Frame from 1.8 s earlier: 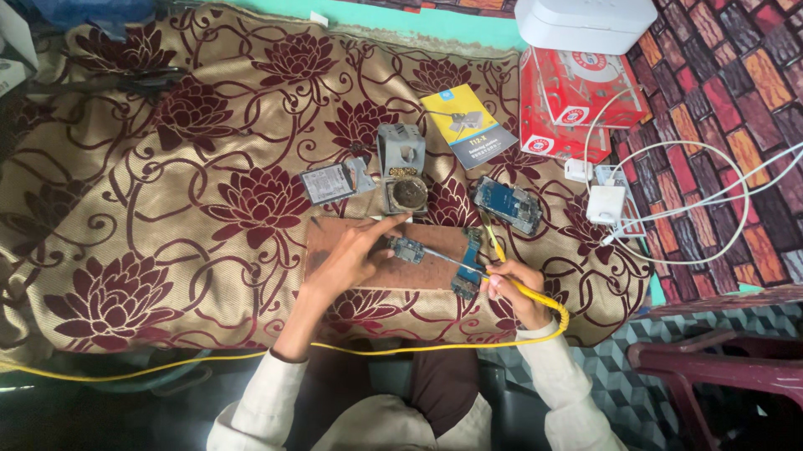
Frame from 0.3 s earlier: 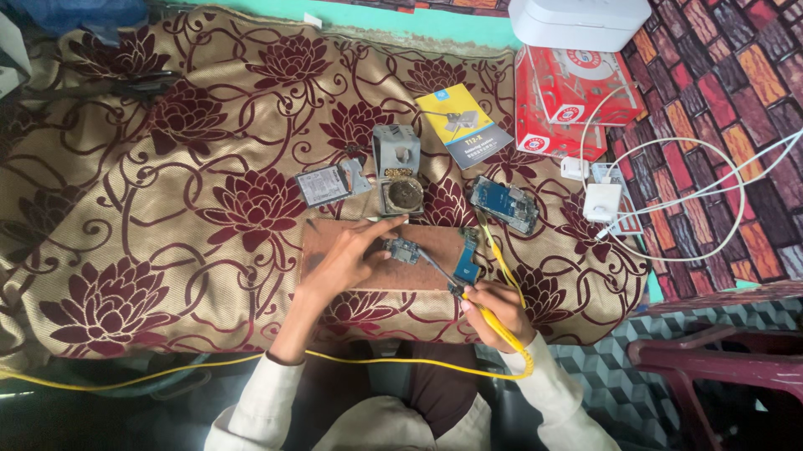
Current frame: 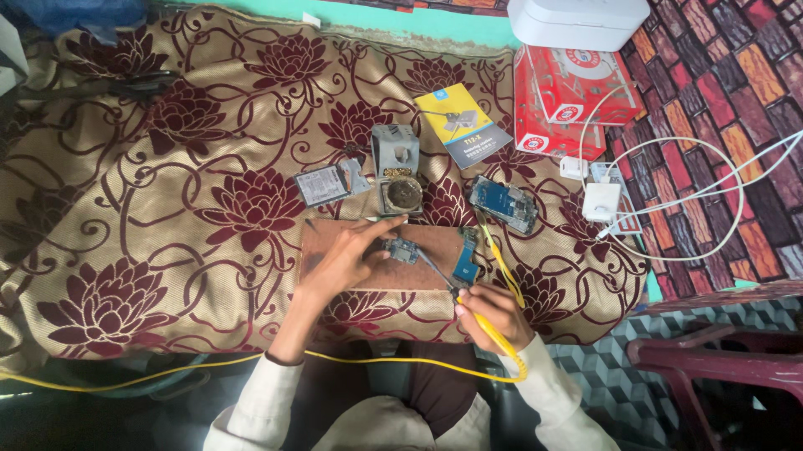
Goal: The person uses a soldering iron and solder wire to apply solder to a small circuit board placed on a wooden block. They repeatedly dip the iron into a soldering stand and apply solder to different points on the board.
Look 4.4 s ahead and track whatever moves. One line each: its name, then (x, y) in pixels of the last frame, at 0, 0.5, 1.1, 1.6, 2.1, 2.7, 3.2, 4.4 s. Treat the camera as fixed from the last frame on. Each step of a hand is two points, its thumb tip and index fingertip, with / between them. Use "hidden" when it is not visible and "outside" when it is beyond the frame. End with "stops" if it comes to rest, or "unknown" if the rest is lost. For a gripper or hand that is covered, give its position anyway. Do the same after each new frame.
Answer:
yellow soldering iron: (468, 307) (485, 284) (490, 281) (490, 280) (488, 281) (487, 281) (491, 277) (493, 272)
right hand: (460, 309)/(462, 306) (488, 283)/(484, 283) (495, 276)/(489, 278) (495, 275)/(491, 279) (492, 277)/(490, 281) (490, 275)/(491, 282) (496, 271)/(495, 277) (498, 265)/(499, 275)

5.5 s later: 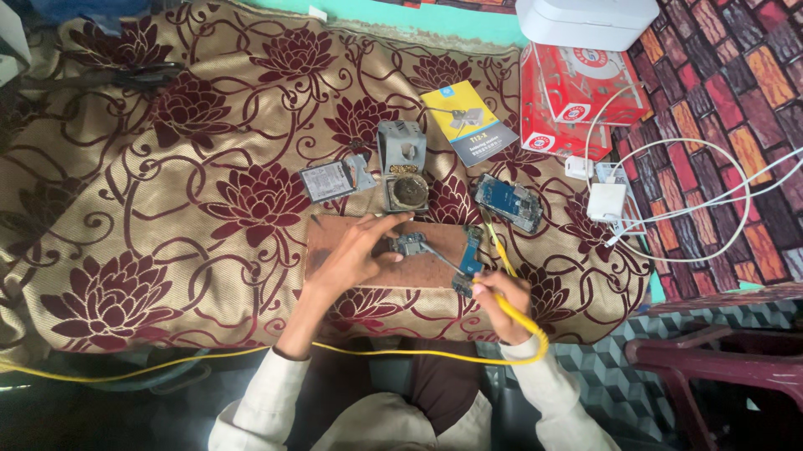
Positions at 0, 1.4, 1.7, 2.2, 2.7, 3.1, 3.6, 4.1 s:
yellow soldering iron: (484, 289) (442, 300) (429, 305) (427, 305) (424, 303) (439, 299) (451, 292) (447, 292)
right hand: (480, 287)/(478, 284) (432, 293)/(435, 287) (421, 298)/(423, 292) (421, 300)/(422, 296) (418, 294)/(421, 292) (432, 296)/(434, 293) (446, 290)/(447, 284) (440, 289)/(444, 287)

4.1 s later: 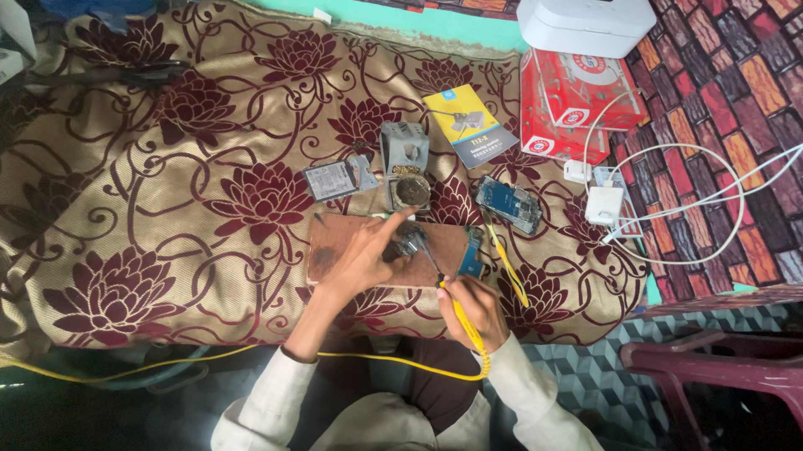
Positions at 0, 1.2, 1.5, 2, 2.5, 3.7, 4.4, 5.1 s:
yellow soldering iron: (450, 293) (461, 300) (461, 296) (459, 297) (458, 296) (504, 270) stops
small circuit board: (409, 242) (427, 250) (427, 248) (429, 245) (430, 243) (422, 243) (418, 246) (412, 246)
left hand: (407, 263)/(414, 206) (428, 269)/(431, 227) (426, 272)/(430, 226) (436, 269)/(413, 216) (434, 269)/(422, 218) (395, 258)/(414, 212) (402, 256)/(417, 213) (397, 253)/(426, 211)
right hand: (443, 290)/(447, 288) (455, 295)/(458, 291) (454, 292)/(455, 288) (450, 292)/(453, 290) (448, 296)/(447, 296) (508, 265)/(505, 274) (505, 265)/(506, 274) (509, 260)/(512, 269)

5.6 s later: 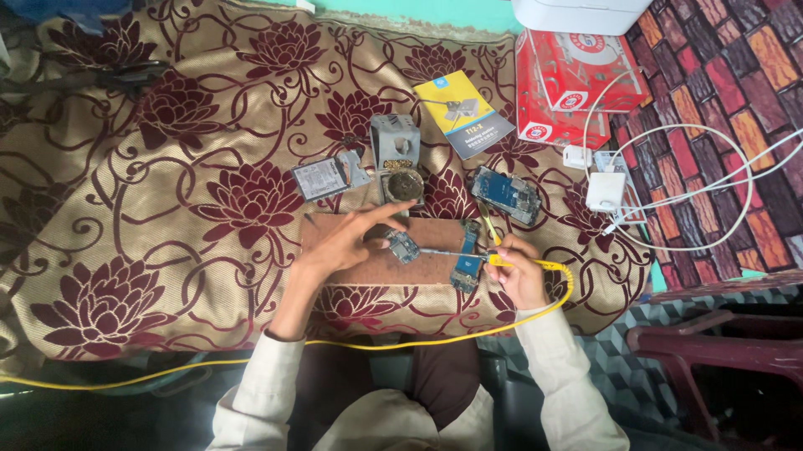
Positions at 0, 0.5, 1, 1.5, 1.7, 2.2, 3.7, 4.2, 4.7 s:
left hand: (388, 249)/(415, 201) (389, 247)/(416, 203) (389, 248)/(414, 207) (391, 249)/(415, 213) (391, 256)/(414, 213) (392, 254)/(416, 209) (401, 268)/(412, 210) stops
right hand: (505, 250)/(510, 261) (504, 249)/(510, 258) (501, 250)/(505, 260) (498, 250)/(501, 262) (499, 252)/(502, 264) (499, 252)/(499, 262) (494, 254)/(496, 265) stops

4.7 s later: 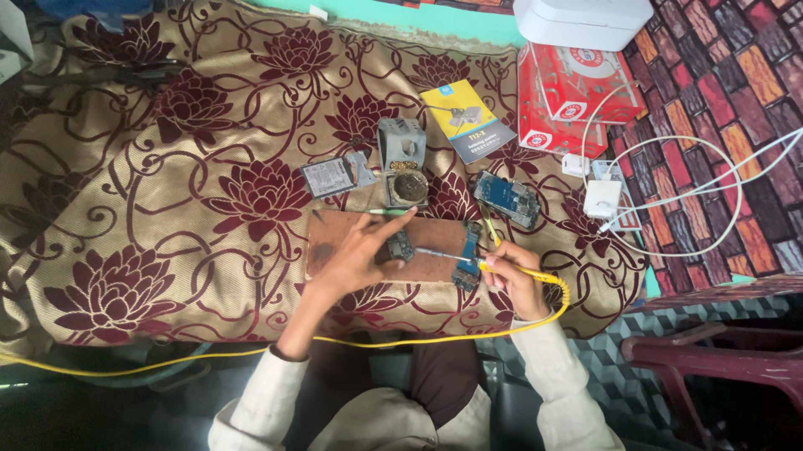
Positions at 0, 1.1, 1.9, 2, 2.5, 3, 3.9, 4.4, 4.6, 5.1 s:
right hand: (491, 259)/(493, 269) (489, 266)/(485, 270) (489, 268)/(487, 276) (488, 268)/(488, 276) (491, 268)/(486, 273) (490, 267)/(488, 275) (484, 276)/(486, 286) (484, 276)/(485, 283) stops

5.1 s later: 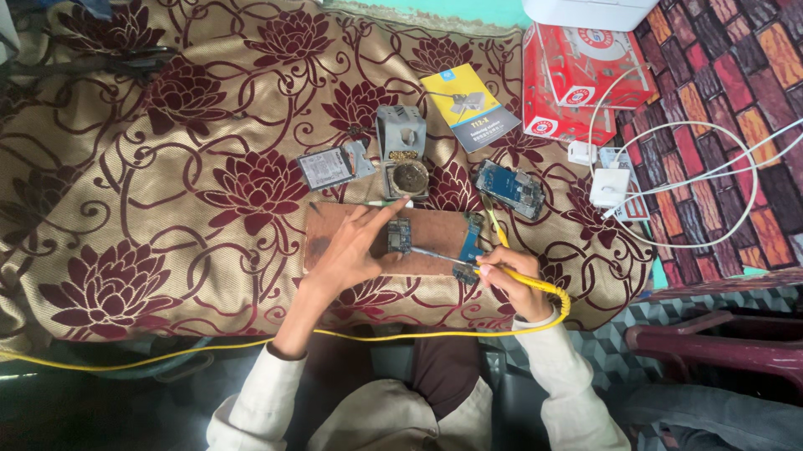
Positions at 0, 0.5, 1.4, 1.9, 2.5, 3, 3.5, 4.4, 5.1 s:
left hand: (398, 260)/(405, 195) (399, 259)/(407, 193) (399, 259)/(406, 195) (398, 260)/(407, 196) (400, 265)/(409, 197) (389, 254)/(407, 194) (398, 253)/(400, 194) (388, 226)/(387, 220) (384, 200)/(378, 193)

